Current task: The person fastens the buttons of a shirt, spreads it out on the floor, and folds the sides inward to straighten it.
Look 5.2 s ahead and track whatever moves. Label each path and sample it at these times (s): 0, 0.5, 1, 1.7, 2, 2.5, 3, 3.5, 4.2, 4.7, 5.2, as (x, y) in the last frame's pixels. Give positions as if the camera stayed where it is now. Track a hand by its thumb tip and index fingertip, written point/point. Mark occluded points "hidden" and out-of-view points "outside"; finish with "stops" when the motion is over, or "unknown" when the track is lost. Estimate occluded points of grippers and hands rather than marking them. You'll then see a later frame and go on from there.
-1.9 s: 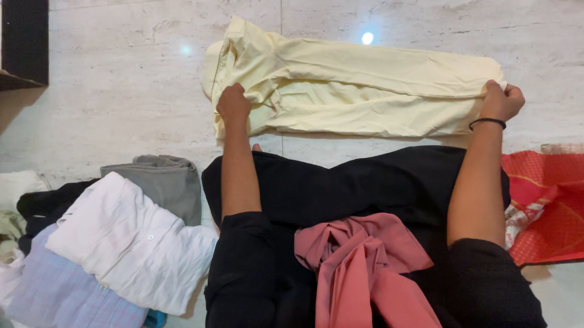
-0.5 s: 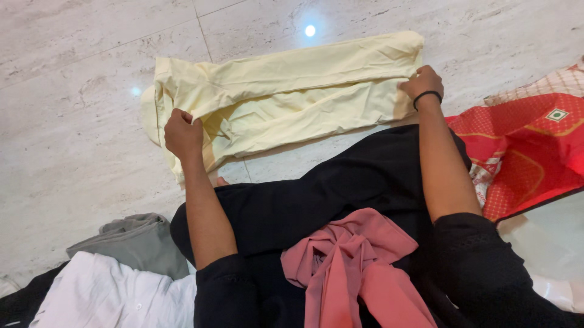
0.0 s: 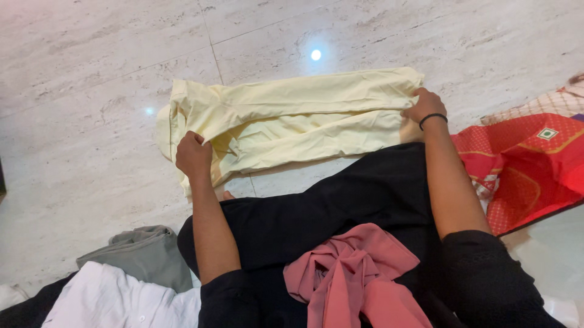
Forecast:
pale yellow shirt: (292, 118) (294, 125) (297, 123) (302, 117) (304, 115) (302, 117) (301, 117) (297, 118) (301, 110) stops
left hand: (206, 146)/(201, 143) (203, 144)/(201, 139) (202, 150)/(202, 142) (208, 149)/(195, 133) (225, 152)/(197, 133) (204, 142)/(200, 138) (211, 145)/(208, 138) (195, 123)/(190, 120) (232, 150)/(209, 129) (195, 123)/(193, 120) (207, 126)/(206, 135)
right hand: (402, 112)/(417, 92) (416, 95)/(420, 96) (424, 82)/(425, 78) (386, 119)/(390, 109) (387, 120)/(389, 111) (389, 134)/(392, 119) (389, 127)/(394, 119) (388, 117)/(392, 107) (396, 107)/(395, 99) (394, 107)/(394, 98) (388, 115)/(390, 107)

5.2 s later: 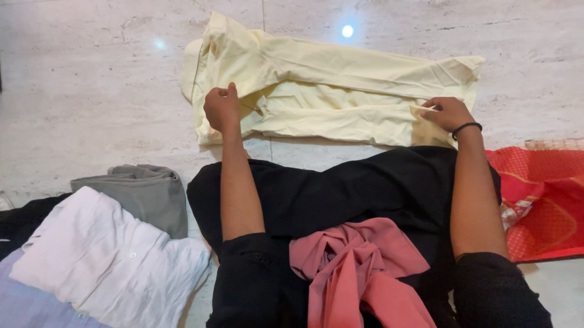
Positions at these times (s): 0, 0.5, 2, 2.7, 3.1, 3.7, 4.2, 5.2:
left hand: (234, 84)/(231, 94) (245, 90)/(232, 81) (308, 205)/(292, 182) (252, 113)/(230, 100) (229, 101)/(231, 103) (231, 103)/(232, 98) (208, 86)/(194, 71) (253, 116)/(223, 93)
right hand: (422, 114)/(426, 107) (420, 113)/(426, 102) (424, 105)/(426, 101) (426, 103)/(430, 100) (430, 106)/(435, 103) (423, 110)/(427, 108) (425, 117)/(430, 108) (435, 99)/(469, 105)

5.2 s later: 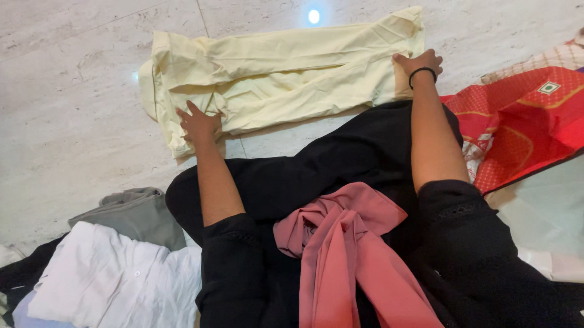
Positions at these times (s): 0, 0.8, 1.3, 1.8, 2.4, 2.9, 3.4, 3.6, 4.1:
pale yellow shirt: (287, 78) (275, 76) (252, 79) (251, 80) (245, 77) (255, 80) (270, 83) (262, 79) (225, 85)
left hand: (222, 116)/(188, 102) (299, 99)/(283, 78) (278, 78)/(268, 73) (303, 91)/(278, 69) (328, 104)/(323, 84) (328, 120)/(312, 82) (312, 115)/(294, 83) (247, 92)/(239, 80) (202, 117)/(195, 113)
right hand: (395, 57)/(430, 55) (373, 38)/(383, 21) (350, 48)/(357, 42) (346, 78)/(353, 65) (348, 57)/(347, 47) (337, 76)/(341, 71) (355, 65)/(353, 56) (332, 48)/(328, 34) (215, 68)/(214, 48)

